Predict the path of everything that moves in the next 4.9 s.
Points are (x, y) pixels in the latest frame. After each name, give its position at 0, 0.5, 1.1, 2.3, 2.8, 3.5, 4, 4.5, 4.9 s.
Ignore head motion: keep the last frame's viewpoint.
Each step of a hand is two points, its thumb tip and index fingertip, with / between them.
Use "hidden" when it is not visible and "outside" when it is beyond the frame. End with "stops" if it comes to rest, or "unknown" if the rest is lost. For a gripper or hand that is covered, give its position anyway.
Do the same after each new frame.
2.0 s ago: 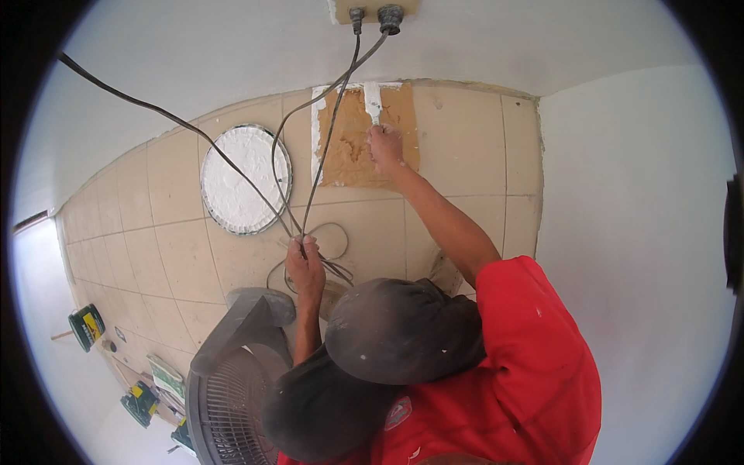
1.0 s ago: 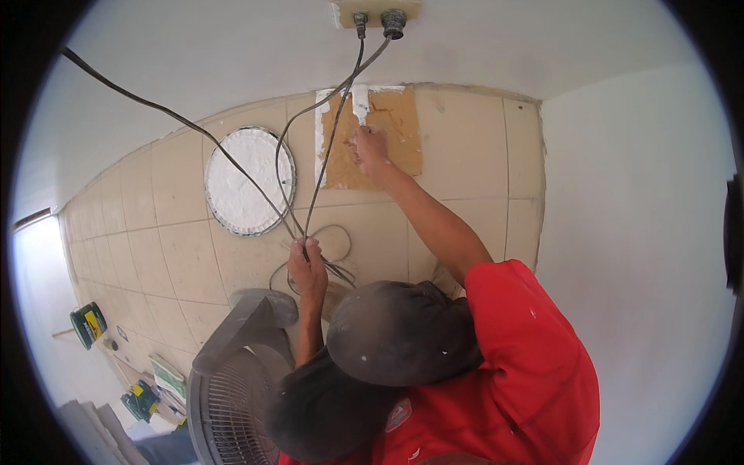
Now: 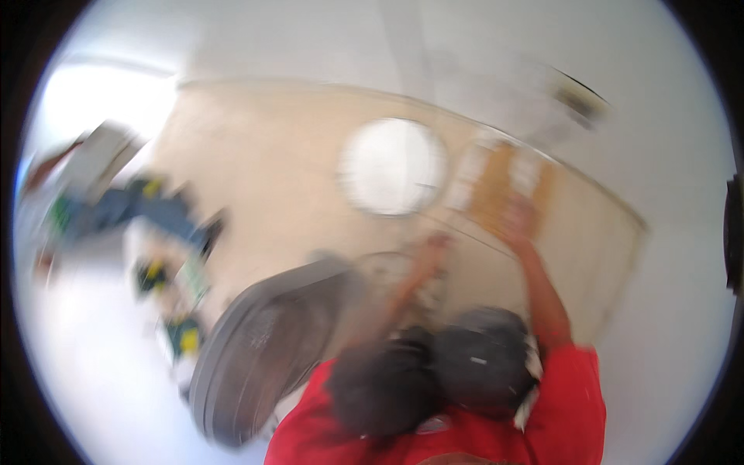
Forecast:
paintbrush coated in white paint: (523, 186) (574, 215) (523, 205) (519, 167) (521, 158) (510, 164) (515, 155) (510, 161) (505, 153)
bunch of dark power cords: (435, 236) (480, 222) (444, 229) (436, 221) (432, 223) (425, 219) (427, 219) (435, 219) (426, 220)
left hand: (445, 249)/(445, 238) (475, 223)/(478, 224) (460, 222)/(457, 225) (445, 219)/(446, 220) (440, 220)/(443, 223) (432, 218)/(438, 221) stops
right hand: (518, 197)/(511, 198) (550, 225)/(543, 230) (522, 226)/(514, 220) (510, 181)/(505, 187) (512, 170)/(506, 176) (504, 175)/(498, 181) (502, 164)/(498, 171) (498, 168)/(492, 176) (499, 162)/(489, 168)

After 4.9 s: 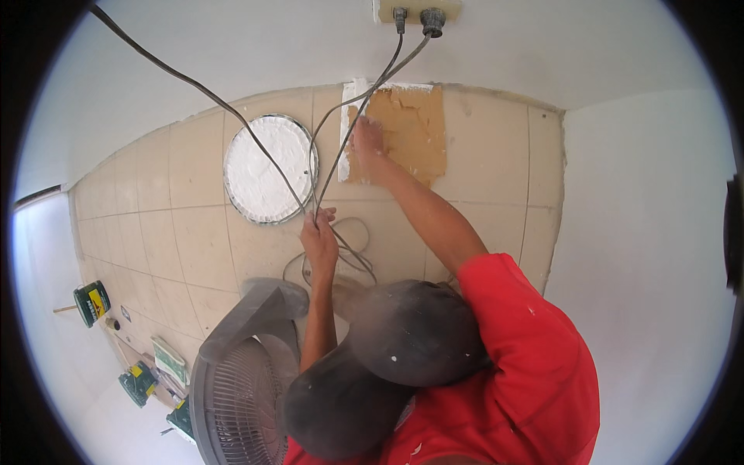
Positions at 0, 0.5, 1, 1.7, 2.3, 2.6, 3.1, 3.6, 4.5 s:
paintbrush coated in white paint: (362, 108) (364, 121) (386, 104) (371, 115) (398, 107) (420, 108) (414, 106) (365, 111) (439, 142)
bunch of dark power cords: (315, 217) (314, 221) (318, 217) (311, 222) (318, 217) (320, 215) (326, 217) (336, 218) (332, 218)
left hand: (321, 212)/(328, 212) (319, 214)/(327, 214) (322, 213)/(331, 212) (321, 213)/(328, 212) (323, 212)/(332, 211) (324, 211)/(332, 210) (333, 211)/(340, 210) stops
right hand: (360, 120)/(353, 132) (363, 129)/(360, 138) (383, 118)/(379, 125) (376, 126)/(373, 135) (394, 121)/(388, 132) (411, 121)/(404, 131) (409, 119)/(405, 128) (359, 123)/(358, 132) (423, 163)/(432, 169)

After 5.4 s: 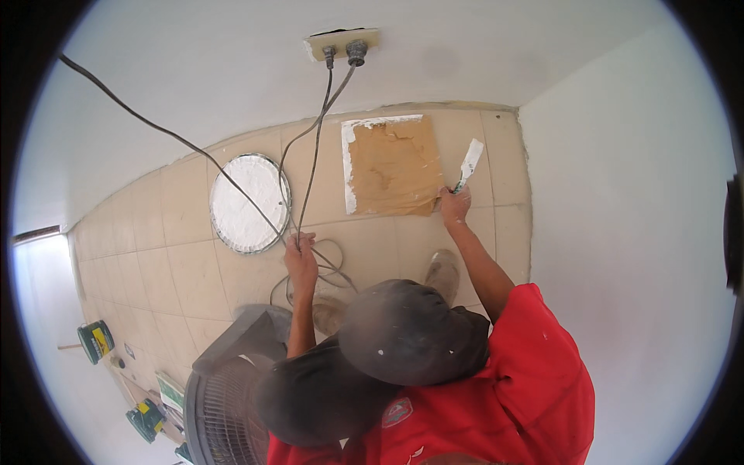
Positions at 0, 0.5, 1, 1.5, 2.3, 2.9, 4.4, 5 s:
paintbrush coated in white paint: (467, 170) (488, 169) (491, 167) (494, 166) (284, 240) (217, 212) (248, 190) (245, 185)
bunch of dark power cords: (296, 242) (299, 241) (299, 242) (301, 242) (312, 244) (337, 242) stops
left hand: (303, 235)/(309, 235) (305, 233)/(311, 235) (304, 234)/(310, 237) (308, 234)/(312, 234) (321, 236)/(319, 231) (335, 296)/(330, 297) (353, 291)/(345, 284) (349, 291)/(344, 286)
right hand: (445, 187)/(453, 189) (463, 184)/(468, 186) (464, 178)/(469, 181) (469, 175)/(475, 176) (332, 238)/(329, 227) (224, 193)/(223, 190) (234, 167)/(240, 165) (226, 162)/(233, 162)

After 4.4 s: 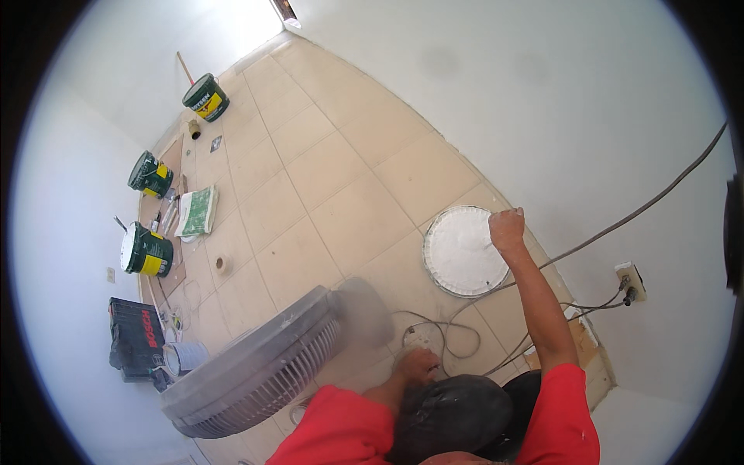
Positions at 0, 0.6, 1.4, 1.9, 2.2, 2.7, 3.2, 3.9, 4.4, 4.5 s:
paintbrush coated in white paint: (484, 244) (490, 241) (493, 241) (487, 253) (485, 252) (484, 244) (500, 227) (505, 256) (547, 337) (560, 365)
right hand: (498, 222)/(500, 226) (502, 214)/(502, 219) (488, 225)/(492, 229) (493, 232)/(496, 236) (493, 230)/(495, 233) (507, 232)/(509, 226) (520, 229)/(528, 220) (525, 273)/(523, 270) (551, 363)/(543, 357) (555, 381)/(548, 377)

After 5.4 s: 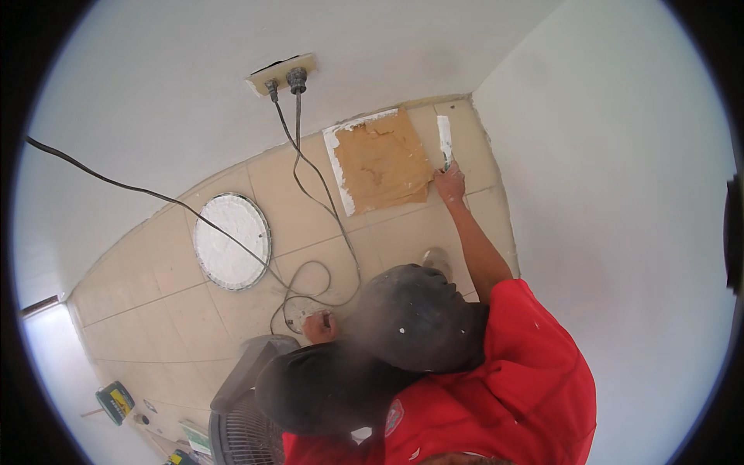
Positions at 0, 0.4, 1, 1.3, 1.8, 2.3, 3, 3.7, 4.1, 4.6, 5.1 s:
paintbrush coated in white paint: (446, 148) (451, 146) (452, 147) (450, 143) (421, 141) (389, 140) (391, 134) (400, 127) (377, 131) (405, 129) (408, 125)
left hand: (332, 316)/(328, 313) (332, 316)/(327, 314) (346, 289)/(340, 285) (365, 270)/(364, 264) (377, 216)/(372, 204) (378, 212)/(372, 202) (276, 349)/(258, 321) (293, 353)/(275, 324) (296, 354)/(285, 324) (295, 364)/(284, 334) (295, 364)/(287, 334)
right hand: (438, 170)/(448, 168) (439, 166)/(447, 166) (433, 166)/(443, 167) (436, 160)/(447, 164) (428, 159)/(432, 161) (397, 155)/(398, 164) (398, 148)/(398, 154) (404, 140)/(406, 146) (390, 142)/(394, 148) (413, 141)/(413, 147) (404, 142)/(405, 146)

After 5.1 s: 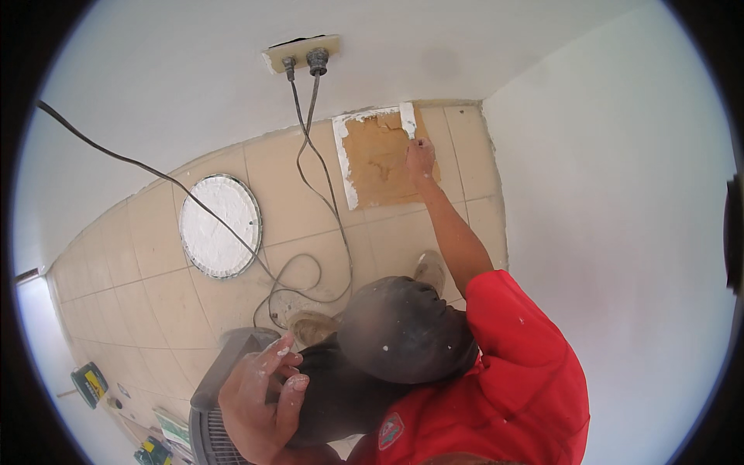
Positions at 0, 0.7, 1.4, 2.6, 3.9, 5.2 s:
paintbrush coated in white paint: (409, 126) (376, 127) (388, 129) (385, 131) (372, 128) (382, 129)
right hand: (403, 143)/(403, 147) (389, 141)/(391, 144) (395, 146)/(395, 152) (391, 144)/(393, 149) (379, 143)/(378, 148) (384, 141)/(382, 149)

